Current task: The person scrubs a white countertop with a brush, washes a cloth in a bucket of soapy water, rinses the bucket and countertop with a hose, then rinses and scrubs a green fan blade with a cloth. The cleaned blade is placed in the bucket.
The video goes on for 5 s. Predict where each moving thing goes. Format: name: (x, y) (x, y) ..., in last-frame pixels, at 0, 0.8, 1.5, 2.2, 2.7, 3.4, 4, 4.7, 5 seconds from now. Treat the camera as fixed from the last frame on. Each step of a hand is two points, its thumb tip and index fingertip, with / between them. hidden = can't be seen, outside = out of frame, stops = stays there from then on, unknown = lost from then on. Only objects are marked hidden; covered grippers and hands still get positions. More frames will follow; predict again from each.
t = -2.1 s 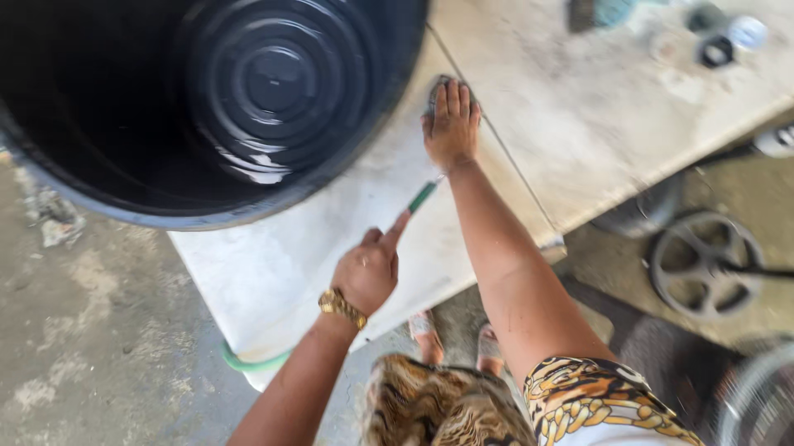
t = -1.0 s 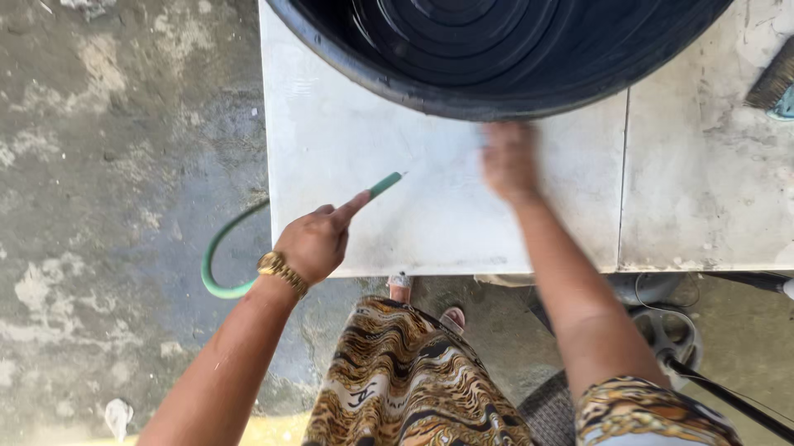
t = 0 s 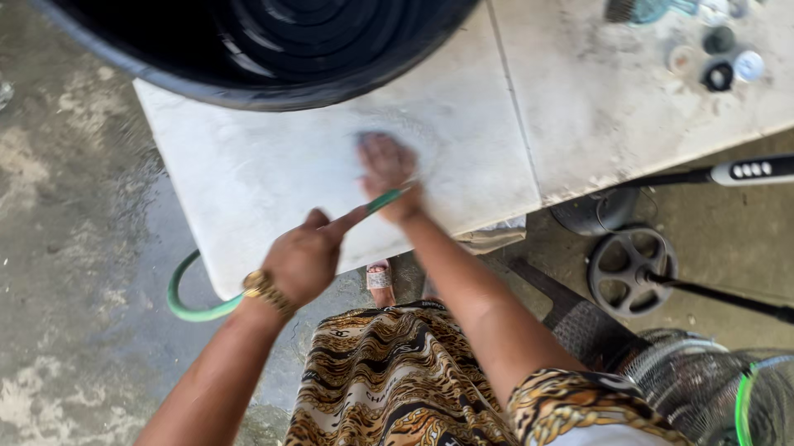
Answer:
green garden hose: (382, 201) (484, 115) (452, 55) (302, 173) (297, 282) (490, 234) (460, 230) (420, 258) (288, 110)
small grey cloth: (376, 145) (521, 82) (508, 17) hidden hidden (571, 156) (444, 163) (498, 268) (498, 268)
large black bucket: (267, 31) (267, 31) (267, 31) (267, 31) (267, 31) (267, 31) (267, 31) (313, 47) (370, 31)
left hand: (333, 236)/(364, 203) (443, 142)/(464, 117) (425, 102)/(437, 67) (383, 85)/(365, 63) (372, 198)/(381, 166) (442, 262)/(472, 234) (417, 262)/(438, 233) (366, 289)/(397, 258) (233, 145)/(268, 117)
right hand: (364, 180)/(362, 140) (507, 87)/(542, 61) (495, 4)/outside outside (414, 108)/(416, 71) (556, 174)/(590, 151) (435, 199)/(445, 174) (516, 70)/(528, 62) (578, 136)/(591, 111)

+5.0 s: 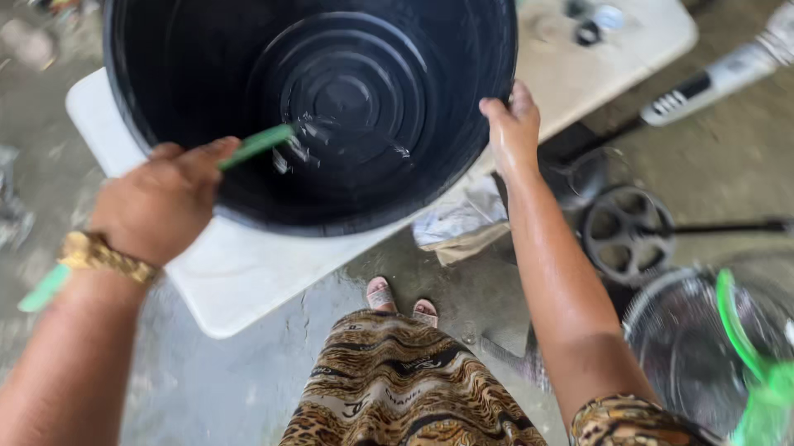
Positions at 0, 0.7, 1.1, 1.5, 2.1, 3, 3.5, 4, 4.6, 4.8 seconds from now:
green garden hose: (254, 145) (392, 192) (608, 398) outside outside outside outside outside outside outside
large black bucket: (310, 87) (377, 39) (393, 46) (393, 46) (393, 46) hidden hidden hidden hidden hidden
green three-wing fan blade: (769, 387) (769, 387) (769, 387) (769, 387) (769, 387) (739, 370) (793, 411) outside outside outside
left hand: (220, 178)/(242, 154) (348, 199)/(379, 177) (558, 388)/(595, 382) (618, 445)/outside (741, 422)/(758, 431) (724, 377)/(764, 395) (772, 421)/(789, 404) outside outside outside
right hand: (488, 111)/(492, 91) (528, 139)/(539, 139) (600, 350)/(597, 337) outside/(658, 442) outside (677, 442)/(705, 441) outside outside outside outside

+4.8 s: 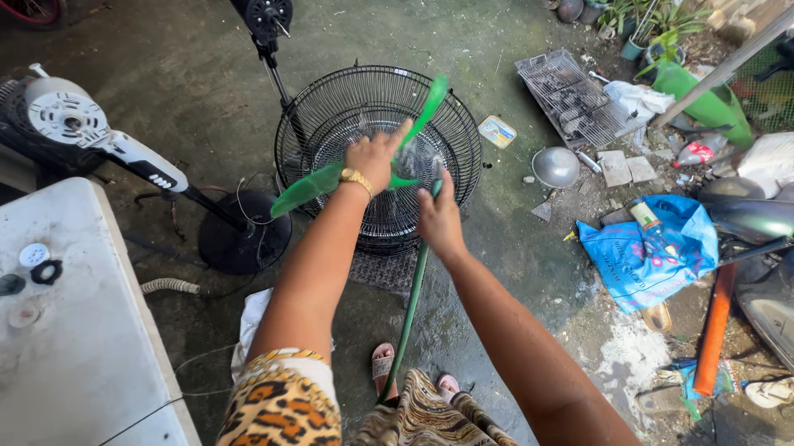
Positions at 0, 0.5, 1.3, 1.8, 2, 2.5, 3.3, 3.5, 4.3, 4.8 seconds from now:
green garden hose: (416, 287) (420, 268) (423, 273) (419, 275) (420, 275) (422, 273) (413, 273) (397, 263) (412, 271) (392, 257)
green three-wing fan blade: (387, 167) (364, 175) (360, 173) (360, 169) (359, 167) (356, 164) (345, 137) (340, 112) (397, 155) (401, 135)
left hand: (383, 162)/(407, 121) (386, 173)/(405, 161) (378, 182)/(382, 171) (375, 176)/(374, 166) (374, 173)/(373, 164) (367, 174)/(366, 164) (368, 137)/(370, 125) (373, 95)/(402, 51) (395, 162)/(397, 110) (392, 129)/(377, 112)
right hand: (420, 195)/(442, 168) (421, 167)/(431, 167) (441, 168)/(442, 173) (438, 169)/(433, 179) (436, 172)/(432, 178) (444, 171)/(435, 182) (430, 193)/(435, 184) (415, 189)/(420, 175) (398, 172)/(398, 172) (407, 191)/(407, 174)

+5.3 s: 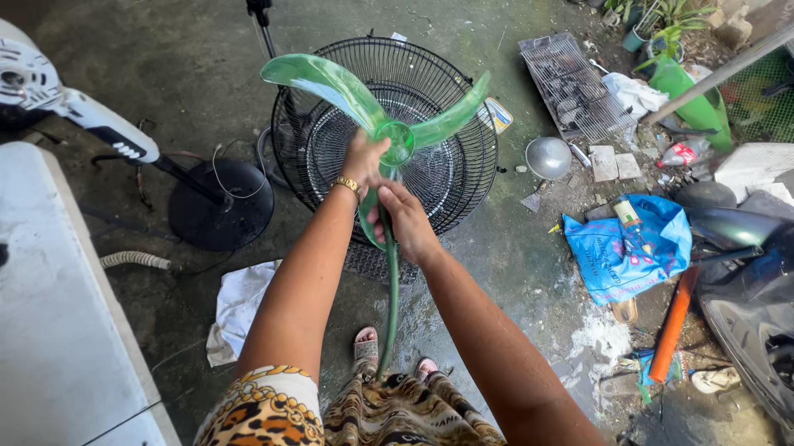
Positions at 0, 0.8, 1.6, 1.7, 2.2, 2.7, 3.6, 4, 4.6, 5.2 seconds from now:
green garden hose: (393, 279) (405, 270) (205, 381) (160, 436) outside outside outside outside outside outside
green three-wing fan blade: (392, 141) (414, 134) (105, 253) (0, 328) outside outside stops
left hand: (388, 140)/(386, 125) (412, 144)/(400, 123) (133, 263)/(121, 243) (43, 334)/(44, 315) outside/(11, 442) outside outside outside outside outside
right hand: (391, 188)/(377, 184) (424, 176)/(424, 159) (143, 295)/(131, 288) (42, 382)/(28, 377) outside outside (43, 343)/(43, 329) (264, 255)/(262, 251) outside (8, 391)/(15, 400)

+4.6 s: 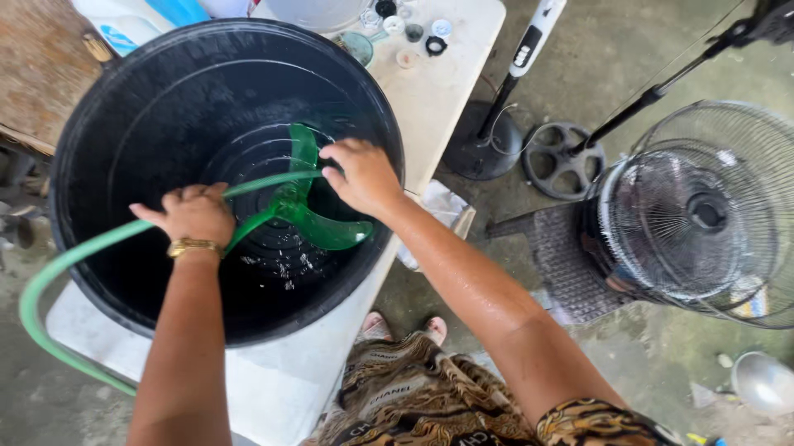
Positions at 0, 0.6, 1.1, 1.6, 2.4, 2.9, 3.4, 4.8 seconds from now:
green garden hose: (248, 187) (164, 281) (145, 311) (142, 323) (134, 275) (179, 285) (212, 301) hidden
small grey cloth: hidden hidden hidden hidden hidden hidden (438, 245) (435, 193)
large black bucket: (230, 180) (177, 254) (174, 262) (172, 273) (190, 276) (199, 257) (219, 241) (327, 243)
left hand: (219, 201)/(224, 190) (253, 234)/(238, 221) (224, 262)/(210, 265) (223, 270)/(216, 276) (216, 244)/(214, 221) (251, 226)/(265, 223) (315, 262)/(288, 224) (352, 256)/(329, 233)
right hand: (323, 165)/(320, 148) (323, 130)/(309, 134) (277, 185)/(264, 193) (287, 176)/(275, 180) (283, 268)/(317, 211) (348, 200)/(355, 163) (348, 185)/(359, 154) (440, 190)/(441, 188)

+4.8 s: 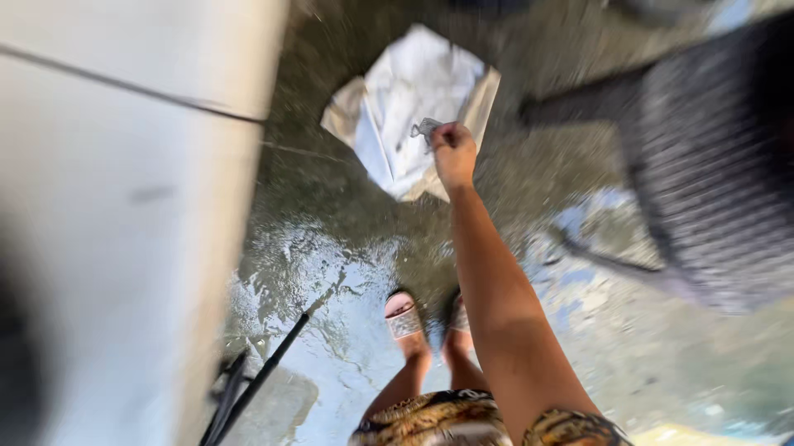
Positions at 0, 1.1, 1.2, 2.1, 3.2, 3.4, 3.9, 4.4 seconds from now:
small grey cloth: (427, 131) (159, 253) (181, 244) (150, 243) (150, 228) (151, 249) (178, 233) (166, 211)
green three-wing fan blade: hidden hidden hidden hidden outside outside outside (22, 379)
left hand: (127, 383)/(67, 304) (73, 364)/(70, 327) (95, 353)/(99, 326) (86, 377)/(74, 328) outside outside outside outside
right hand: (435, 132)/(438, 129) (122, 243)/(115, 210) (184, 274)/(195, 229) (155, 307)/(163, 268) (141, 307)/(156, 266) (134, 325)/(139, 273) (165, 244)/(152, 176) (155, 252)/(149, 155)

